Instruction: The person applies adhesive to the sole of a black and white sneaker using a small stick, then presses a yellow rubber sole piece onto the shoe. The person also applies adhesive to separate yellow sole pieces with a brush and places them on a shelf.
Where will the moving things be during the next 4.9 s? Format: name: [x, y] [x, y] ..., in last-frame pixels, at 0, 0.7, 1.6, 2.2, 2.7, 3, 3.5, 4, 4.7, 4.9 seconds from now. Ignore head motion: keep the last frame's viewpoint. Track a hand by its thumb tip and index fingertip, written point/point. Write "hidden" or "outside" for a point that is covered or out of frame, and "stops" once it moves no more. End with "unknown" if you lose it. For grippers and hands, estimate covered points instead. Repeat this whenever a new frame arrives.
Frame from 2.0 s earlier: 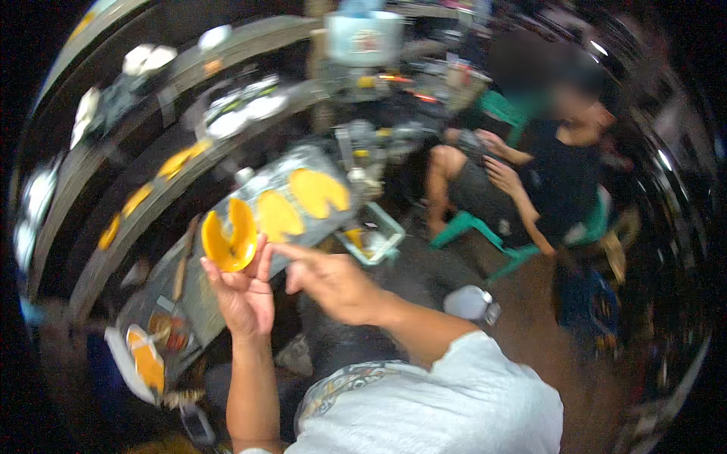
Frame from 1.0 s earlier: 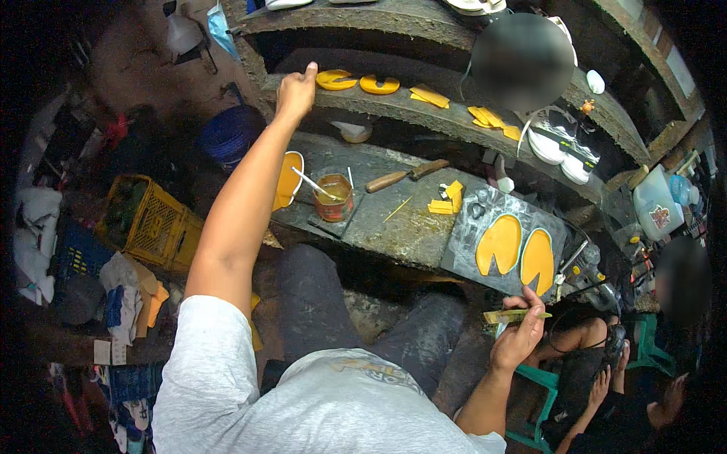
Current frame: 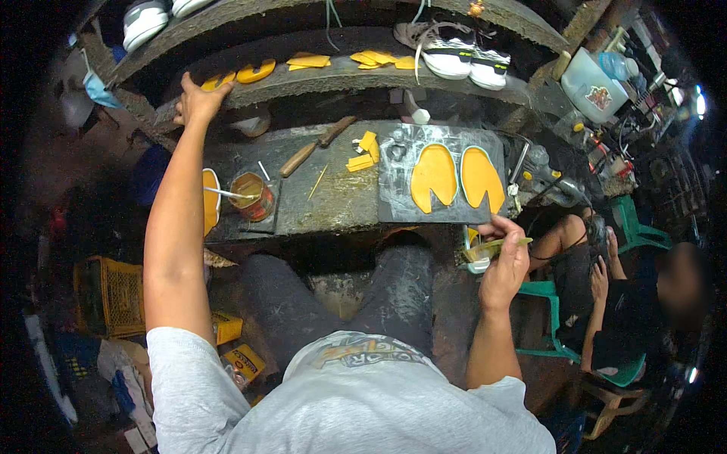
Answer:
yellow U-shaped heel piece: [218, 81] hidden [261, 49] stops
yellow sole piece with pale blue rim: [434, 176] [434, 176] [397, 215] [259, 273] [235, 280] [241, 267] [242, 267] [254, 267] [262, 269] [262, 270]
glue brush with olive handle: [496, 246] [486, 273] [448, 239] [355, 182] [263, 165] [264, 175] [277, 159] [267, 218] [262, 248] [261, 256]
left hand: [231, 82]/[185, 75] [279, 42]/[251, 37] [352, 236]/[386, 247] [223, 263]/[251, 238] [205, 274]/[226, 247] [208, 261]/[232, 235] [207, 259]/[232, 231] [214, 251]/[242, 221] [222, 253]/[253, 227] [222, 255]/[252, 229]
right hand: [513, 233]/[494, 219] [495, 252]/[483, 243] [425, 227]/[431, 233] [365, 181]/[360, 166] [261, 168]/[262, 158] [269, 170]/[270, 160] [276, 161]/[279, 152] [270, 227]/[264, 212] [278, 257]/[251, 243] [288, 270]/[251, 252]

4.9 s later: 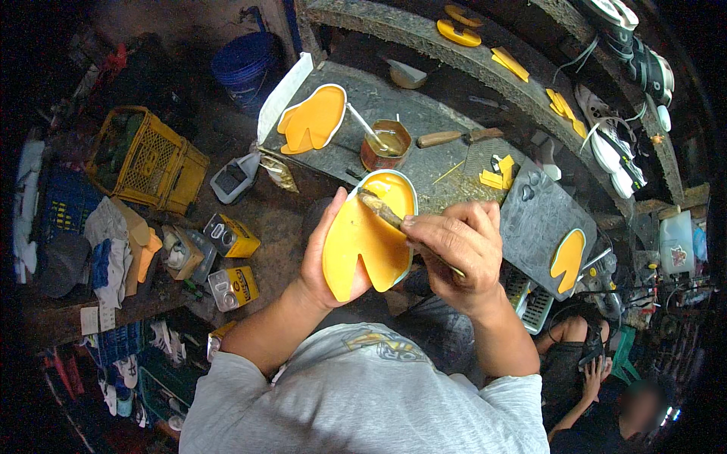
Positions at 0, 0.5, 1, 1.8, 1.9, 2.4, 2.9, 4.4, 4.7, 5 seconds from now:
yellow sole piece with pale blue rim: [370, 234] [371, 237] [373, 237] [364, 220] [360, 218] [339, 211] [301, 207] [364, 220] [363, 217] [359, 210]
glue brush with olive handle: [409, 230] [409, 240] [423, 219] [409, 208] [411, 214] [394, 212] [417, 131] [395, 215] [386, 229] [384, 242]
left hand: [337, 193]/[389, 187] [337, 194]/[391, 190] [337, 197]/[386, 189] [320, 193]/[369, 177] [316, 190]/[367, 173] [304, 187]/[347, 168] [273, 191]/[310, 170] [325, 194]/[378, 182] [320, 189]/[377, 179] [302, 183]/[371, 170]
right hand: [421, 258]/[409, 225] [427, 262]/[414, 231] [426, 233]/[428, 215] [411, 228]/[414, 210] [412, 225]/[416, 207] [406, 217]/[403, 199] [419, 136]/[423, 128] [403, 219]/[400, 200] [390, 234]/[390, 217] [390, 246]/[386, 228]

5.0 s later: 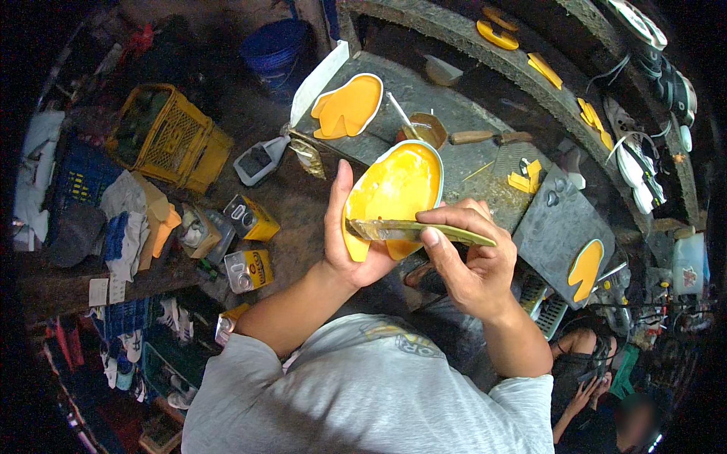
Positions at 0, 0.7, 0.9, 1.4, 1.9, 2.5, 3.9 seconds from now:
yellow sole piece with pale blue rim: [394, 199] [395, 204] [399, 208] [401, 213] [401, 215] [407, 214] [326, 195]
glue brush with olive handle: [420, 230] [431, 268] [446, 224] [458, 253] [452, 241] [431, 244] [460, 127]
left hand: [340, 166]/[410, 160] [358, 166]/[423, 163] [354, 170]/[421, 167] [329, 172]/[423, 171] [328, 172]/[427, 173] [347, 173]/[431, 177] [279, 182]/[332, 166]
right hand: [426, 236]/[424, 217] [429, 274]/[427, 252] [442, 239]/[447, 218] [454, 258]/[458, 243] [466, 239]/[466, 222] [437, 248]/[441, 235] [458, 131]/[461, 122]

